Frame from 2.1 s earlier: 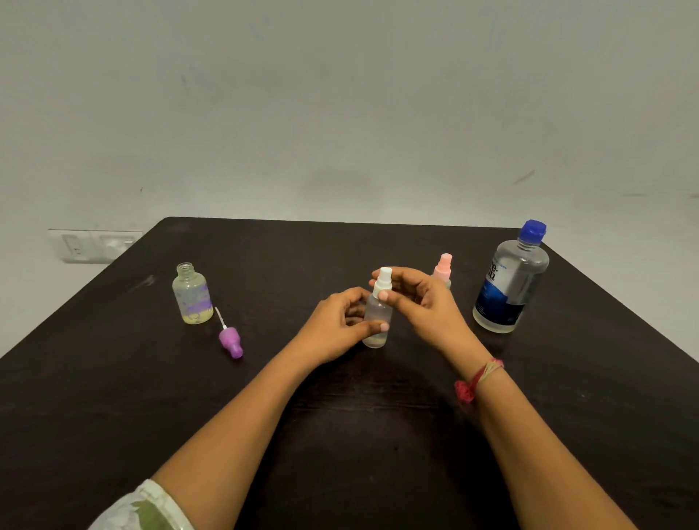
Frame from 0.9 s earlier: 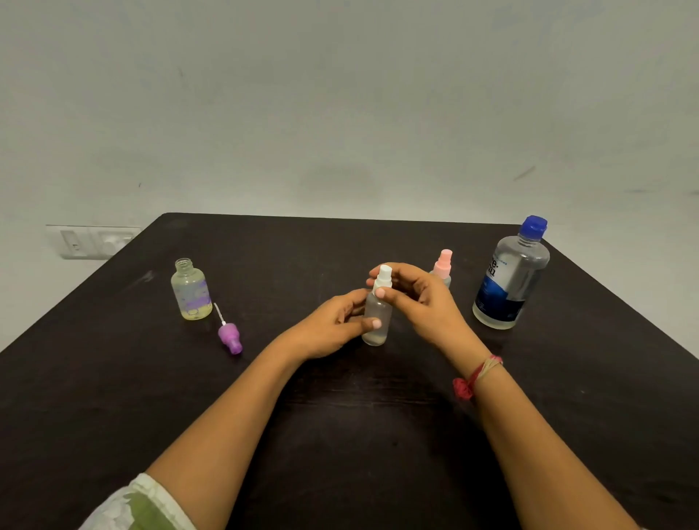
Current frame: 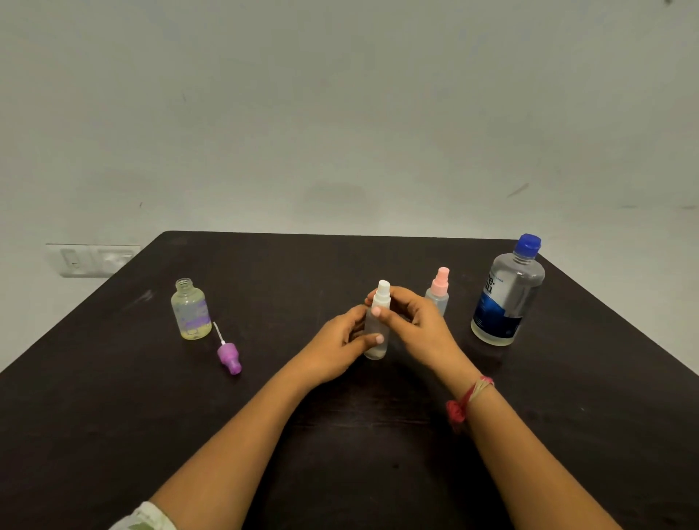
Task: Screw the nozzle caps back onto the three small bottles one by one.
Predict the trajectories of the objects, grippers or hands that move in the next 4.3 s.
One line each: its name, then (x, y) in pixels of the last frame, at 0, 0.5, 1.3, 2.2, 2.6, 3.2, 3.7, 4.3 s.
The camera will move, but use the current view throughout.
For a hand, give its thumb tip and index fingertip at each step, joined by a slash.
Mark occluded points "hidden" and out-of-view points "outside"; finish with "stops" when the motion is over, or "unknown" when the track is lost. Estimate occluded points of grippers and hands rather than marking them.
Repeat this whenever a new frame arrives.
small clear spray bottle with white top: (377, 331) (378, 328) (378, 320) (381, 304) stops
white nozzle cap: (382, 294) (383, 292) (381, 286) (386, 275) stops
small bottle with purple label: (190, 311) (190, 311) (190, 311) (190, 311) (190, 311) (190, 311) (190, 304) (233, 319)
purple nozzle cap with tube: (229, 357) (229, 357) (229, 357) (229, 357) (229, 357) (229, 357) (273, 337) (329, 334)
left hand: (381, 334)/(386, 305) (377, 331)/(385, 307) (382, 339)/(362, 311) (350, 296)/(349, 292) (234, 277)/(204, 256) (208, 302)/(155, 278) (217, 303)/(174, 283) (245, 315)/(230, 293)
right hand: (371, 307)/(366, 293) (366, 304)/(369, 293) (373, 316)/(387, 295) (381, 301)/(390, 302) (350, 326)/(358, 328) (208, 362)/(239, 324) (258, 342)/(273, 330) (320, 320)/(320, 314)

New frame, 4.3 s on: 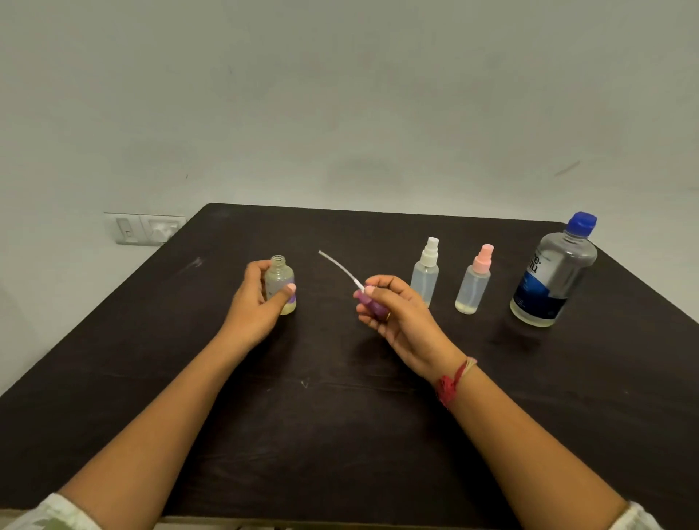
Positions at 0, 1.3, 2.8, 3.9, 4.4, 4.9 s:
small bottle with purple label: (280, 286) (372, 313) stops
purple nozzle cap with tube: (371, 304) (454, 238) (383, 277) stops
left hand: (290, 283)/(276, 262) (381, 304)/(386, 292) (389, 312)/(386, 282) stops
right hand: (363, 290)/(364, 284) (441, 237)/(439, 237) (372, 294)/(374, 257) (379, 288)/(376, 264) (373, 290)/(375, 269) (372, 292)/(377, 262)

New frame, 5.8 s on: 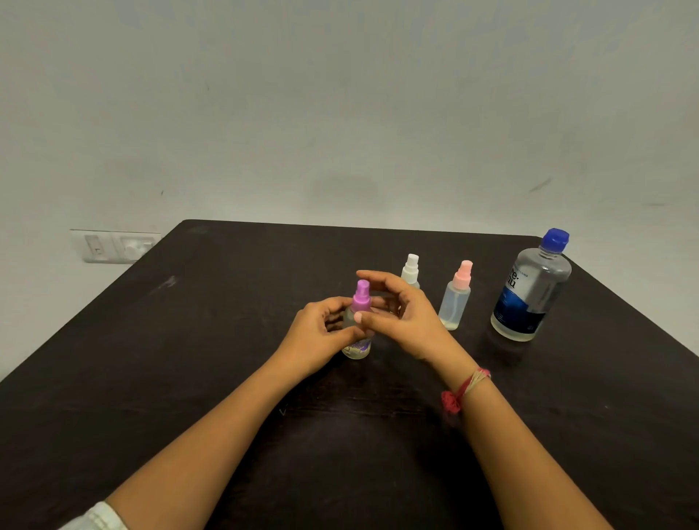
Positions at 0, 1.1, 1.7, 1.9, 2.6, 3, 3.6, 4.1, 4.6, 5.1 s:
left hand: (368, 332)/(371, 305) (369, 330)/(372, 301) (364, 330)/(372, 302) (363, 330)/(375, 303) (361, 346)/(362, 312) (360, 340)/(369, 312) (351, 346)/(366, 315) (351, 348)/(367, 317) (357, 336)/(368, 308) (364, 329)/(366, 304)
right hand: (356, 316)/(357, 274) (354, 309)/(354, 291) (353, 309)/(355, 286) (356, 314)/(348, 286) (353, 311)/(346, 285) (357, 309)/(347, 286) (353, 314)/(341, 292) (353, 318)/(343, 294) (350, 303)/(348, 282) (351, 296)/(350, 287)

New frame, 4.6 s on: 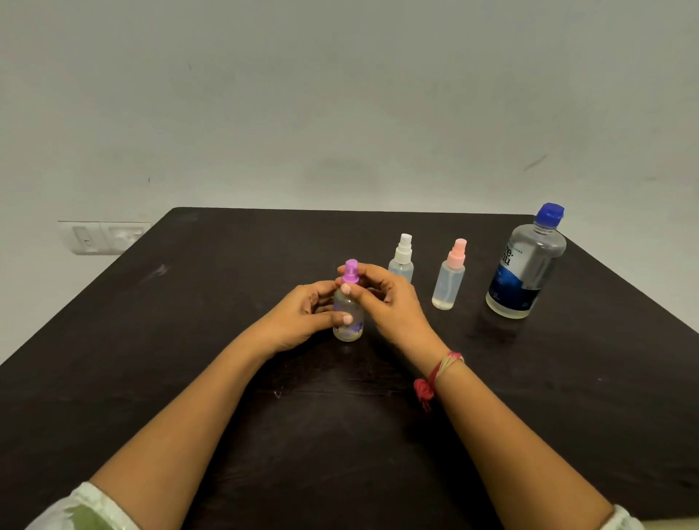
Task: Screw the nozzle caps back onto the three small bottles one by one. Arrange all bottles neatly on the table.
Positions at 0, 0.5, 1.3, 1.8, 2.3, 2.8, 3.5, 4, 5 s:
large bottle with blue cap: (525, 263) (525, 263) (525, 263) (525, 263) (525, 263) (525, 263) (525, 263) (517, 260) (321, 271)
left hand: (351, 318)/(362, 289) (359, 311)/(360, 285) (357, 319)/(353, 287) (356, 317)/(352, 288) (353, 311)/(347, 285) (356, 318)/(347, 282) (320, 280)/(310, 263) (318, 281)/(310, 267) (277, 299)/(281, 274)
right hand: (343, 285)/(340, 264) (344, 277)/(343, 268) (346, 286)/(339, 266) (340, 289)/(341, 260) (337, 286)/(335, 266) (337, 288)/(349, 256) (513, 286)/(576, 266) (487, 280)/(537, 260) (272, 333)/(334, 256)

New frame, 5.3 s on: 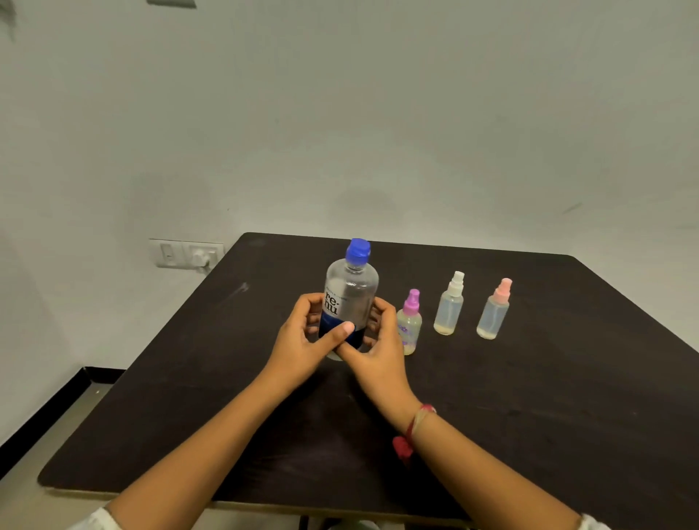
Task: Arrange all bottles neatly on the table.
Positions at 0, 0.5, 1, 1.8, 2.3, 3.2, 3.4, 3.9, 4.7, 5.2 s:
small spray bottle with pink cap: (494, 311) (494, 311) (494, 311) (494, 311) (494, 311) (494, 311) (494, 311) (494, 311) (424, 268) (377, 255)
large bottle with blue cap: (348, 301) (337, 266) (348, 234) (355, 217) stops
left hand: (351, 328)/(335, 298) (338, 282)/(324, 262) (342, 253)/(335, 236) (342, 234)/(339, 222) (334, 231)/(337, 225) (353, 296)/(353, 285) (356, 298)/(357, 289) (363, 306)/(362, 295) (391, 282)/(385, 268) (384, 264)/(375, 251)
right hand: (327, 337)/(360, 300) (326, 292)/(350, 269) (341, 256)/(360, 242) (341, 236)/(374, 228) (342, 244)/(372, 235) (368, 318)/(362, 306) (479, 312)/(482, 301) (489, 326)/(518, 304) (421, 283)/(430, 270) (383, 275)/(385, 261)

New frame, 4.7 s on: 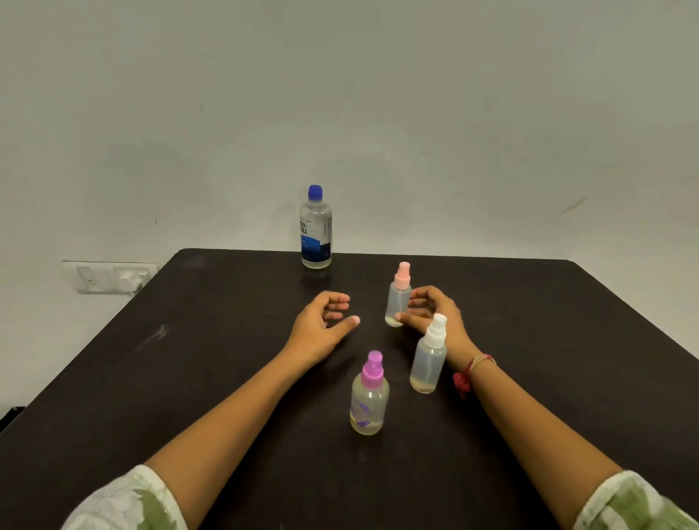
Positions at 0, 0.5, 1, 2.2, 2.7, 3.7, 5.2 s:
small clear spray bottle with white top: (428, 363) (428, 363) (428, 363) (428, 363) (428, 363) (384, 340) (271, 249)
white nozzle cap: (436, 330) (436, 330) (436, 330) (436, 330) (436, 330) (393, 313) (268, 224)
small spray bottle with pink cap: (399, 296) (340, 279) (292, 252) (290, 239) stops
left hand: (356, 317)/(349, 296) (349, 289)/(338, 272) (301, 259)/(288, 247) (295, 255)/(272, 238) (320, 325)/(316, 305) (318, 338)/(318, 321) (273, 252)/(262, 240)
right hand: (395, 315)/(407, 296) (349, 302)/(350, 284) (357, 286)/(355, 278) (362, 283)/(358, 274) (423, 320)/(413, 310) (375, 360)/(392, 330) (348, 261)/(355, 253)

